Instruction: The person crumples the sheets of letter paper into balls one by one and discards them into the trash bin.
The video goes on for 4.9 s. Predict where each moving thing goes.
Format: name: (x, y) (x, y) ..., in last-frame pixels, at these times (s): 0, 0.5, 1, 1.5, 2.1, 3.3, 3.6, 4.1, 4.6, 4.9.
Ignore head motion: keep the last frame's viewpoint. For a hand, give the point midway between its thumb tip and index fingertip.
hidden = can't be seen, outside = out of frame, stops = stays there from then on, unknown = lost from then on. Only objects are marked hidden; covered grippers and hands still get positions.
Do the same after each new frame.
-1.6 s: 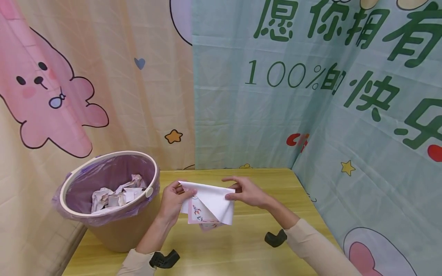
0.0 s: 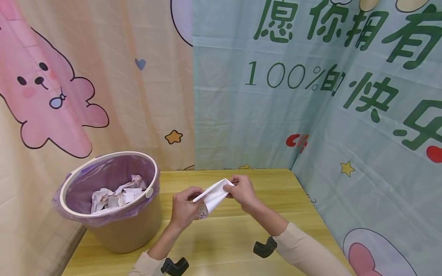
left hand: (203, 197) (208, 203) (212, 209) (206, 201) (198, 198) (198, 197) (197, 193) (199, 194) stops
right hand: (224, 188) (224, 185) (225, 183) (224, 183) (222, 190) (223, 194) (224, 193) (224, 197) stops

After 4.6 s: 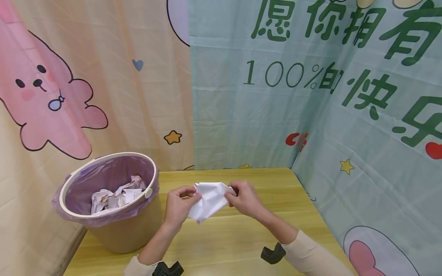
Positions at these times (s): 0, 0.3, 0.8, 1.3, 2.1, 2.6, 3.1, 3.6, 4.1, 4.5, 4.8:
white letter paper with pink print: (210, 199) (209, 198) (204, 201) (202, 197) (207, 200) (207, 204) (208, 206) (211, 208) (212, 204) (215, 193) (213, 191)
left hand: (198, 195) (199, 194) (197, 195) (196, 187) (203, 194) (206, 200) (207, 200) (209, 202) (205, 192) (205, 202) (206, 204)
right hand: (224, 198) (224, 199) (217, 198) (216, 202) (216, 203) (213, 204) (211, 206) (215, 211) (219, 207) (222, 198) (219, 196)

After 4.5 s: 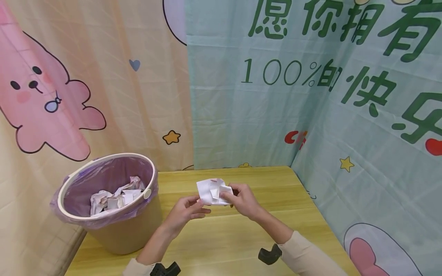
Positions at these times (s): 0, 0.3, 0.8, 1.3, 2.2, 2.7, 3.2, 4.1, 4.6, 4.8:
white letter paper with pink print: (214, 192) (212, 191) (210, 191) (212, 193) (213, 197) (213, 202) (210, 204) (211, 201) (211, 204) (212, 205)
right hand: (221, 198) (218, 196) (212, 195) (215, 197) (210, 199) (213, 206) (209, 200) (214, 198) stops

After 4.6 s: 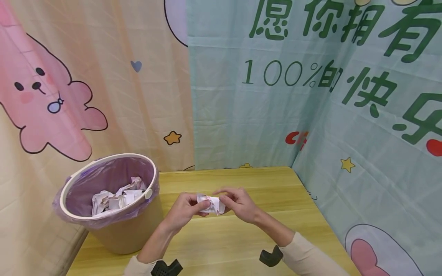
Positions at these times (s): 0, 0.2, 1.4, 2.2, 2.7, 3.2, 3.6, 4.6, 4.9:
right hand: (214, 198) (214, 201) (213, 212) (214, 207) (213, 207) (211, 206) (211, 203) (211, 214) (215, 212)

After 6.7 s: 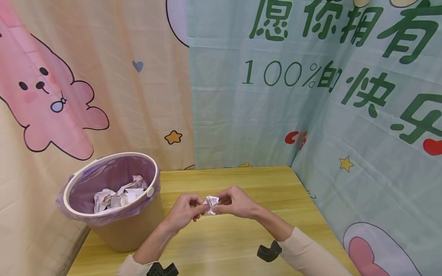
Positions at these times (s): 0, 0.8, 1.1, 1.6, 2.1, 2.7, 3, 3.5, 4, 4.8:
white letter paper with pink print: (211, 205) (211, 203) (208, 204) (210, 200) (205, 191) (191, 174) (182, 167) (159, 160) (139, 169) (131, 196)
left hand: (205, 210) (206, 208) (205, 209) (205, 205) (196, 194) (143, 181) (106, 187) (63, 206) stops
right hand: (209, 210) (205, 204) (204, 204) (205, 199) (202, 190) (188, 172) (180, 165) (155, 159) (132, 169) (126, 174)

